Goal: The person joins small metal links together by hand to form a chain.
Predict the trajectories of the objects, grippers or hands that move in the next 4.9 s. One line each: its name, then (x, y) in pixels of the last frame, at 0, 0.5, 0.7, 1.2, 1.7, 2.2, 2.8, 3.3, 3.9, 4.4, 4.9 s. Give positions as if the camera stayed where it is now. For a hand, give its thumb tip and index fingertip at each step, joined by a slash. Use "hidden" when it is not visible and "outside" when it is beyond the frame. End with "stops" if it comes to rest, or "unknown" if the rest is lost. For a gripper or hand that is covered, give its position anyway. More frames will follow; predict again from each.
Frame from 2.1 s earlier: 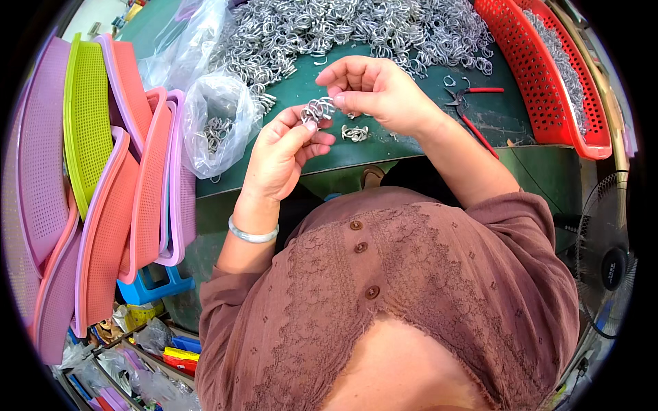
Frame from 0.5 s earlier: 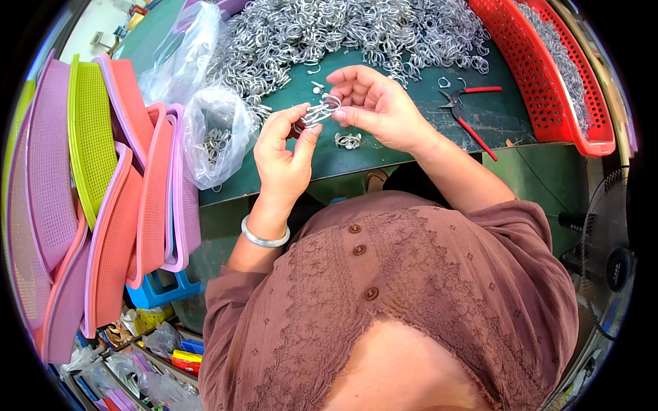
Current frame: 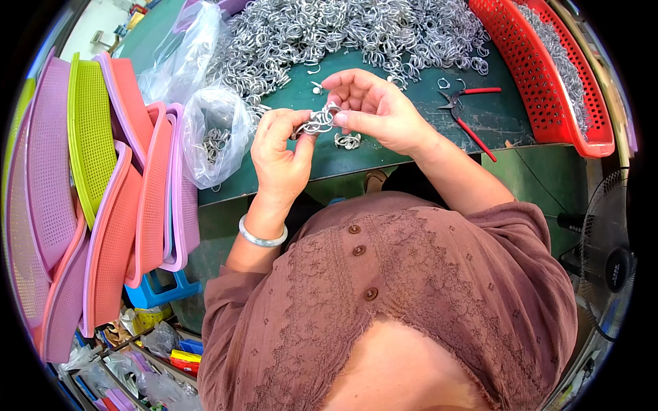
left hand: (314, 128)/(309, 114) (317, 130)/(307, 107) (324, 129)/(312, 104) (320, 129)/(305, 103) (318, 129)/(306, 106) (318, 129)/(305, 109) (319, 130)/(309, 110) (319, 132)/(309, 110) (322, 134)/(311, 110) (327, 134)/(321, 125) (330, 134)/(325, 125)
right hand: (340, 117)/(326, 87) (344, 105)/(334, 80) (343, 107)/(333, 81) (342, 116)/(331, 87) (342, 118)/(329, 90) (342, 116)/(329, 89) (340, 117)/(329, 91) (339, 124)/(325, 92) (334, 119)/(322, 96) (337, 112)/(325, 94) (338, 112)/(327, 99)

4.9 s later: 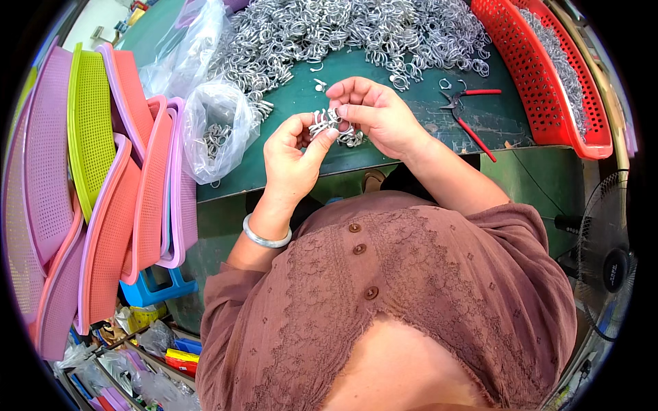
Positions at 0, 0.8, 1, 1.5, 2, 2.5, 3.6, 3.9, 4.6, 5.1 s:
small cluster of interlocked silver metal links: (326, 121) (329, 121) (327, 121) (324, 120) (318, 116) (331, 120) (349, 105) (346, 108) (344, 112) (336, 110)
left hand: (333, 131)/(327, 122) (327, 134)/(324, 114) (325, 133)/(323, 112) (325, 136)/(318, 106) (323, 125)/(287, 85) (330, 129)/(295, 85) (346, 122)/(343, 103) (343, 119)/(342, 106) (326, 112)/(333, 113) (312, 115)/(321, 122)
right hand: (341, 109)/(330, 96) (344, 106)/(335, 91) (345, 107)/(335, 89) (349, 111)/(339, 102) (346, 125)/(332, 95) (346, 124)/(332, 93) (367, 116)/(356, 92) (354, 122)/(343, 99) (356, 120)/(339, 99) (347, 122)/(335, 97)

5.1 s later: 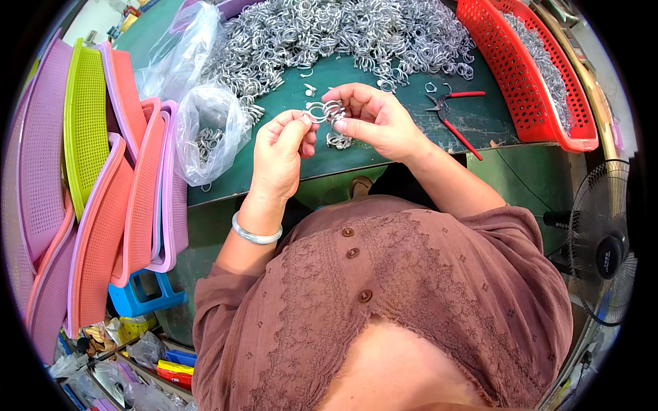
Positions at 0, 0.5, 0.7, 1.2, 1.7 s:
left hand: (303, 117)/(312, 124) (299, 119)/(304, 132) (298, 119)/(302, 132) (303, 116)/(309, 120) (303, 125)/(301, 103)

